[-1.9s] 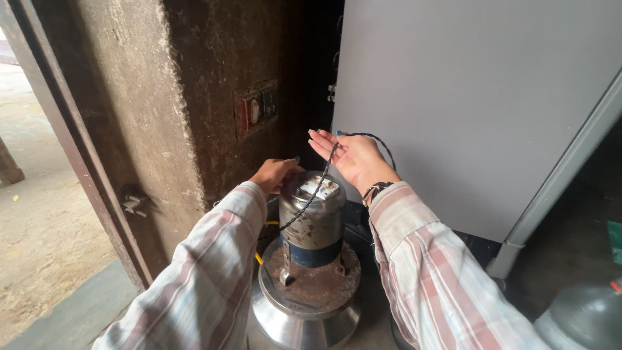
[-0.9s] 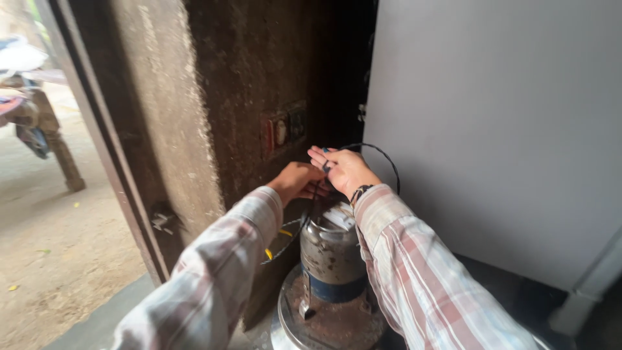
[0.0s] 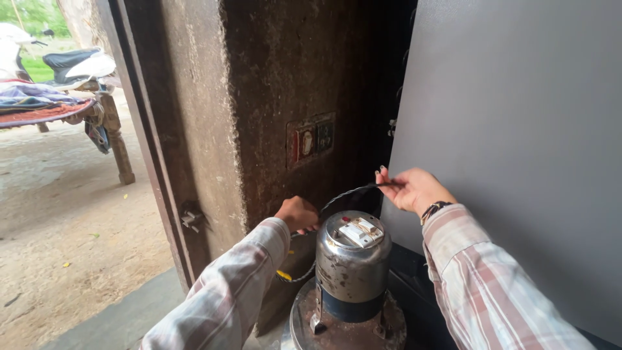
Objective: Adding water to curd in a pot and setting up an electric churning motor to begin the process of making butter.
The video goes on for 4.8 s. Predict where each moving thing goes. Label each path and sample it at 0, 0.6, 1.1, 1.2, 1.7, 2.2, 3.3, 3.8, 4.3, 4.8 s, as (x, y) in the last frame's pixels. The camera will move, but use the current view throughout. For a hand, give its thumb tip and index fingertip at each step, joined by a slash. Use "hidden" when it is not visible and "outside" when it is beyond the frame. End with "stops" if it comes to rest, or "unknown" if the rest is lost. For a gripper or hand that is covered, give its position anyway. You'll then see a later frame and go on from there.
black twisted power cord with yellow section: (335, 198) (335, 199) (341, 208) (339, 209) (342, 206) (329, 219) (334, 200) (337, 209) (338, 214) (340, 207)
left hand: (316, 221)/(318, 220) (330, 187)/(339, 192) (349, 176)/(352, 180) (347, 176)/(350, 180) (335, 189)/(338, 196) (327, 215)/(345, 206) (330, 155)/(342, 167) (341, 171)/(348, 177) (349, 196)/(348, 201) (336, 165)/(341, 170)
right hand: (395, 176)/(385, 173) (366, 169)/(357, 172) (360, 181)/(357, 187) (357, 183)/(353, 190) (363, 186)/(356, 192) (351, 194)/(350, 203) (349, 184)/(336, 181) (355, 186)/(346, 189) (350, 175)/(345, 178) (349, 178)/(342, 176)

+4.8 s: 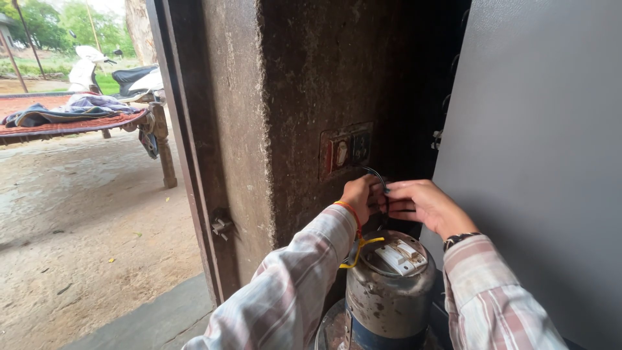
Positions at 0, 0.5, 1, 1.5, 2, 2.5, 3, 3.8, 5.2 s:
black twisted power cord with yellow section: (379, 222) (370, 226) (367, 226) (378, 223) (386, 219) (392, 222) (389, 226) (378, 227) (368, 224)
left hand: (376, 176)/(381, 182) (380, 178)/(388, 182) (373, 178)/(381, 178) (373, 173)/(370, 173) (379, 169)/(385, 175) (385, 173)/(394, 179) (380, 175)/(390, 182) (373, 179)/(366, 184) (373, 173)/(363, 180)
right hand: (391, 191)/(383, 188) (392, 193)/(387, 191) (387, 187)/(384, 185) (391, 176)/(388, 174) (395, 172)/(394, 171) (403, 174)/(402, 174) (406, 175)/(404, 174) (388, 173)/(387, 172) (382, 172)/(378, 170)

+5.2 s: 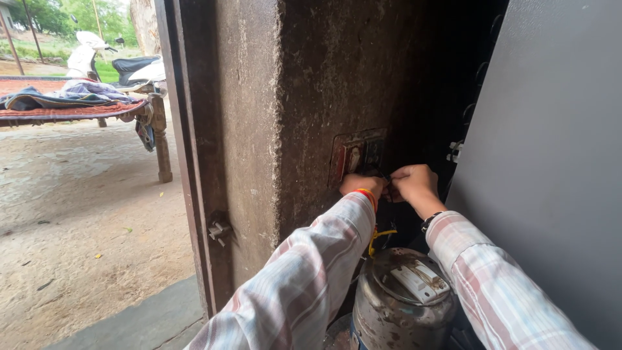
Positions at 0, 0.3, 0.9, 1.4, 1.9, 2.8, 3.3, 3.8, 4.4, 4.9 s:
black twisted power cord with yellow section: (377, 233) (380, 234) (380, 234) (377, 233) (363, 251) (356, 249) (359, 249) (365, 247) stops
left hand: (385, 180)/(374, 187) (381, 180)/(373, 186) (379, 182)/(371, 187) (385, 180)/(376, 186) (376, 203)/(373, 206) (372, 207)/(367, 210) (375, 207)/(369, 210) (381, 207)/(375, 209) (380, 206)/(374, 207) (365, 183)/(357, 184)
right hand: (394, 180)/(391, 178) (393, 179)/(391, 179) (393, 178)/(392, 178) (396, 176)/(396, 172) (392, 177)/(391, 179) (395, 182)/(390, 184) (394, 180)/(392, 180) (390, 183)/(387, 183) (388, 181)/(387, 186) (412, 195)/(412, 200)

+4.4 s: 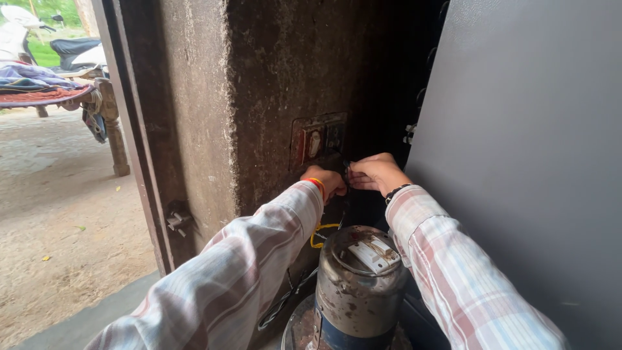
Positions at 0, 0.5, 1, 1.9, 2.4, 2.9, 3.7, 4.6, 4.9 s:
black twisted power cord with yellow section: (332, 227) (332, 226) (341, 214) (355, 203) (357, 198) (359, 202) stops
left hand: (343, 188)/(338, 190) (328, 166)/(320, 168) (342, 176)/(339, 178) (335, 210)/(340, 205) (352, 221)/(350, 217) (350, 224)/(346, 218) stops
right hand: (351, 163)/(350, 168) (373, 175)/(373, 181) (380, 219)/(378, 226) (400, 240)/(398, 257) (396, 237)/(395, 258) (400, 240)/(398, 251) (400, 246)/(400, 252) (395, 252)/(399, 262) (385, 247)/(397, 265)

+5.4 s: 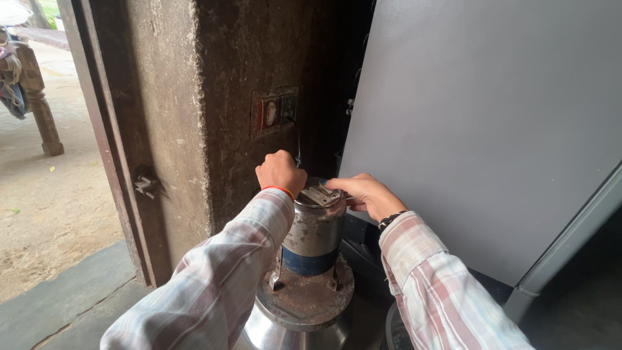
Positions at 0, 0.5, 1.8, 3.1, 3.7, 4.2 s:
black twisted power cord with yellow section: (298, 156) (300, 156) (289, 163) (293, 170) (301, 170) (294, 169)
left hand: (292, 174)/(289, 172) (293, 175)/(290, 171) (293, 121)/(282, 128) (285, 126)/(282, 129) (296, 120)/(293, 122) (291, 121)/(289, 121)
right hand: (329, 183)/(332, 194) (330, 180)/(332, 192) (298, 122)/(295, 129) (294, 124)/(293, 129) (304, 120)/(306, 123) (304, 116)/(304, 119)

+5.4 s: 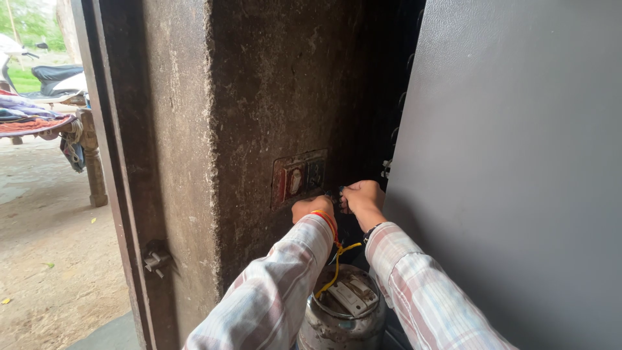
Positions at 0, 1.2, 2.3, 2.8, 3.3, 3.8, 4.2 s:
black twisted power cord with yellow section: (340, 250) (341, 242) (338, 243) (338, 247) (328, 255) (326, 255) (322, 257)
left hand: (326, 200)/(321, 205) (329, 191)/(317, 201) (327, 191)/(321, 198) (334, 188)/(318, 204) (326, 210)/(319, 214) stops

